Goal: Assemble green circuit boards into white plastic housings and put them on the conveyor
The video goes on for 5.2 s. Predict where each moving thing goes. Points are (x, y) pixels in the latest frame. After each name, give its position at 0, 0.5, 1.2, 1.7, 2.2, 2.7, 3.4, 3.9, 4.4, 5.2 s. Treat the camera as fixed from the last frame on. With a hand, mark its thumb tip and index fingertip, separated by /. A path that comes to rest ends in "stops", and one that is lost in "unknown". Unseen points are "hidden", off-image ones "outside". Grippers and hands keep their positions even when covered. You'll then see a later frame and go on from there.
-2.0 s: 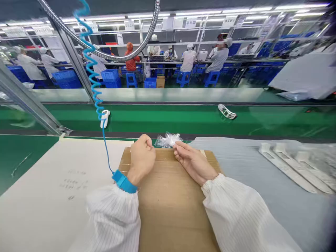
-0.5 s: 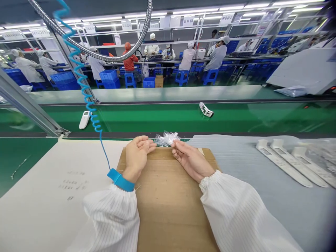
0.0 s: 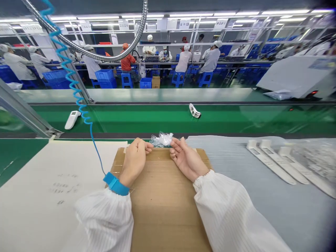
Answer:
white housing with green circuit board: (195, 111) (195, 111) (174, 113) (154, 160) (129, 145) (130, 142) (127, 140) (122, 139) (126, 139) (146, 139)
white front cover with window: (270, 162) (270, 162) (270, 162) (270, 162) (270, 162) (270, 162) (270, 162) (270, 162) (263, 162) (162, 147)
left hand: (143, 143)/(149, 147) (148, 146)/(152, 148) (149, 141)/(155, 145) (166, 155)/(170, 154) (150, 142)/(151, 145) (155, 146)/(156, 145) (148, 146)/(150, 143) (136, 142)/(136, 142) (146, 139)/(144, 140) (151, 141)/(154, 137)
right hand: (179, 135)/(174, 139) (180, 126)/(177, 129) (183, 113)/(183, 110) (185, 138)/(179, 135) (171, 145)/(170, 150) (161, 136)/(164, 138) (159, 136)/(162, 142) (171, 140)/(172, 139) (255, 143)/(251, 142) (167, 146)/(164, 139)

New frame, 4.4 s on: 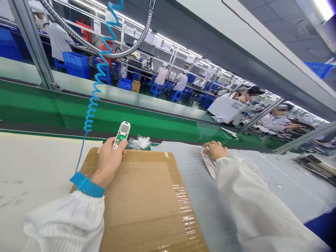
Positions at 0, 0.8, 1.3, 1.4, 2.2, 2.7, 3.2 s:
white housing with green circuit board: (121, 136) (134, 138) (154, 152) (158, 158) (147, 151) (136, 148) (96, 116)
white front cover with window: (209, 163) (145, 148) (159, 153) (161, 160) (151, 148) (138, 146) (100, 116)
left hand: (128, 139)/(124, 141) (133, 142)/(136, 138) (151, 159)/(150, 150) (155, 167)/(147, 163) (149, 157)/(149, 143) (132, 142)/(130, 152) (95, 123)/(92, 114)
right hand: (206, 150)/(203, 149) (148, 147)/(145, 141) (169, 135)/(153, 143) (170, 137)/(160, 148) (155, 140)/(150, 143) (155, 141)/(148, 140) (154, 141)/(148, 141)

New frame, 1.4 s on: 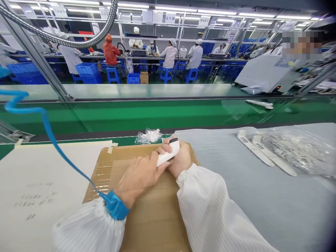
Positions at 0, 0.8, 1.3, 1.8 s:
white housing with green circuit board: (167, 153) (152, 147) (140, 145) (101, 119)
white front cover with window: (168, 155) (146, 144) (142, 141) (104, 117)
left hand: (165, 162)/(158, 158) (156, 153)/(155, 138) (136, 139)/(136, 150) (102, 125)/(98, 117)
right hand: (179, 126)/(168, 141) (160, 133)/(154, 138) (163, 133)/(154, 134) (161, 134)/(155, 135)

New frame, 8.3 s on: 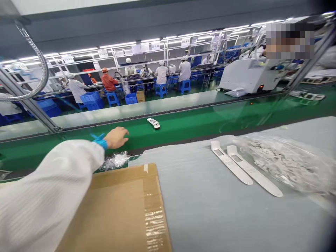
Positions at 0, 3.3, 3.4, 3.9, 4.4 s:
white housing with green circuit board: (153, 123) hidden hidden hidden (66, 190)

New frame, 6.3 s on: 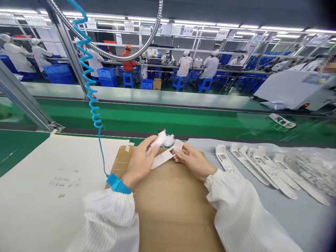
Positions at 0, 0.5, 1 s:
white housing with green circuit board: (156, 142) (176, 148) (175, 149)
white front cover with window: (165, 155) (177, 150) (176, 150)
left hand: (158, 145)/(160, 139) (176, 158)/(177, 145) (178, 157)/(170, 146)
right hand: (174, 148)/(173, 149) (185, 140)/(175, 142) (188, 137)/(176, 142)

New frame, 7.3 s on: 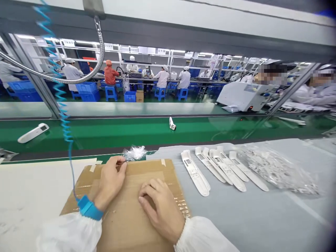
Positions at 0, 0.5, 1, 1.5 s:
white housing with green circuit board: (172, 124) (172, 124) (160, 124) (139, 153)
left hand: (126, 160)/(125, 159) (121, 161)/(123, 162) (118, 162)/(121, 162) (129, 162)/(128, 151)
right hand: (143, 199)/(141, 201) (163, 136)/(160, 135) (162, 125)/(162, 124) (153, 145)/(153, 141)

